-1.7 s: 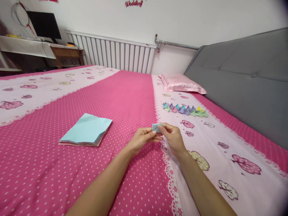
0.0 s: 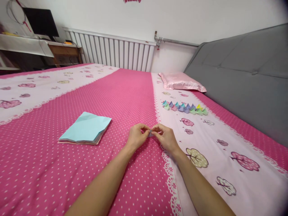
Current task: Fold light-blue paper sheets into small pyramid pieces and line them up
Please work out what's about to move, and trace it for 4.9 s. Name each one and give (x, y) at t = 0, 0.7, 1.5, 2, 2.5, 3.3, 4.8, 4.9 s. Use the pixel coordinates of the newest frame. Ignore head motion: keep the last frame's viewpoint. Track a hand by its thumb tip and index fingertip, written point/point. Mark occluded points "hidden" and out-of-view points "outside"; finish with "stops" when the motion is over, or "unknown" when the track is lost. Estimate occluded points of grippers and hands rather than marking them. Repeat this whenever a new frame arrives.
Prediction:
left hand: (148, 131)/(151, 131) (148, 133)/(151, 134) (148, 132)/(150, 133) (146, 132)/(149, 133) (145, 133)/(148, 133) (139, 131)/(141, 132) (147, 135)/(150, 137) (148, 135)/(150, 137)
right hand: (153, 132)/(151, 131) (152, 135)/(151, 136) (152, 134)/(152, 135) (153, 133)/(151, 134) (153, 134)/(152, 136) (157, 133)/(154, 135) (157, 135)/(156, 136) (157, 135)/(156, 137)

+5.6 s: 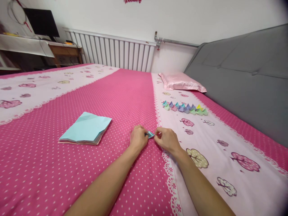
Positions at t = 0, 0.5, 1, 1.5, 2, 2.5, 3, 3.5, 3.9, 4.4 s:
small folded light-blue paper pyramid: (151, 135) (150, 134) (151, 133) (150, 128) (147, 131) (148, 132) (148, 133) (150, 133) stops
left hand: (147, 135)/(149, 135) (147, 135)/(150, 134) (148, 134)/(155, 127) (151, 126)/(154, 122) (150, 127)/(153, 125) (150, 128)/(154, 126) (151, 128)/(155, 127) (152, 126)/(157, 127) (153, 126)/(162, 127) (154, 127)/(159, 128)
right hand: (157, 136)/(156, 137) (151, 136)/(148, 133) (153, 133)/(150, 133) (150, 132)/(149, 130) (150, 133)/(147, 126) (149, 132)/(149, 130) (150, 133)/(149, 132) (153, 132)/(152, 130) stops

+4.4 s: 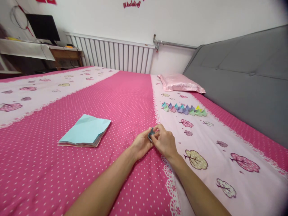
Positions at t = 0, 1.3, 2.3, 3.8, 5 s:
small folded light-blue paper pyramid: (151, 134) (143, 128) (167, 110) (208, 112) (231, 125)
left hand: (153, 128)/(158, 130) (138, 119)/(149, 123) (150, 126)/(150, 129) (163, 146)/(163, 134) unknown
right hand: (153, 135)/(153, 131) (146, 135)/(145, 134) (176, 118)/(175, 118) (216, 117)/(218, 114) outside

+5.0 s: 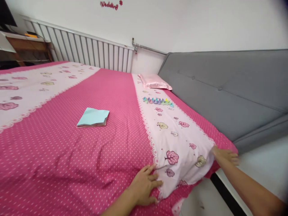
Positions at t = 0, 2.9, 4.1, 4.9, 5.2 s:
left hand: (160, 209)/(166, 185) (45, 192)/(41, 192) (103, 122)/(101, 122) (103, 122)/(102, 125) (102, 123)/(101, 124)
right hand: (218, 146)/(234, 149) (167, 141)/(170, 135) (130, 119)/(130, 115) (130, 120)/(129, 117) (130, 121)/(129, 118)

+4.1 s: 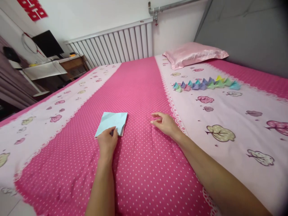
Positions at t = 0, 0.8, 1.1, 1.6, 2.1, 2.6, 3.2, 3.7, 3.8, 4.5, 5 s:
light-blue square paper sheet: (112, 123) (112, 124) (111, 124) (148, 134) (152, 136) (151, 135) (152, 134) (167, 137) (166, 137) (153, 135) (151, 134)
left hand: (116, 129)/(116, 127) (116, 130)/(117, 132) (115, 131)/(116, 131) (166, 144)/(166, 150) (159, 145)/(147, 132) (163, 149)/(149, 132) (169, 156)/(158, 137) (159, 146)/(166, 149) (154, 144)/(161, 148) (150, 138)/(147, 129) (153, 146)/(148, 130)
right hand: (152, 122)/(151, 115) (152, 122)/(151, 117) (152, 124)/(151, 119) (157, 115)/(158, 114) (145, 126)/(142, 115) (139, 139)/(136, 130) (158, 116)/(157, 111) (162, 117)/(160, 116) (163, 120)/(159, 117) (154, 126)/(153, 115) (135, 144)/(135, 131)

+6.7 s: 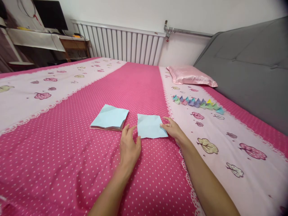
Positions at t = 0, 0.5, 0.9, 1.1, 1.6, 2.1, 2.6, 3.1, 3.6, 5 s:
light-blue square paper sheet: (151, 126) (151, 138) (147, 138) (149, 137) (149, 138) (149, 138) (148, 134) (146, 124) (148, 134) (150, 139)
left hand: (138, 135)/(137, 126) (147, 138)/(145, 129) (147, 144)/(143, 131) (146, 146)/(145, 132) (149, 145)/(142, 132) (140, 153)/(140, 135) (139, 145)/(139, 131) (142, 131)/(141, 128) (141, 133)/(142, 130) (154, 145)/(155, 133)
right hand: (161, 126)/(163, 117) (158, 142)/(153, 125) (147, 131)/(144, 118) (137, 145)/(135, 129) (150, 132)/(151, 122) (168, 134)/(158, 124) (158, 137)/(154, 133) (158, 121)/(153, 122) (156, 129)/(154, 124) (153, 132)/(148, 127)

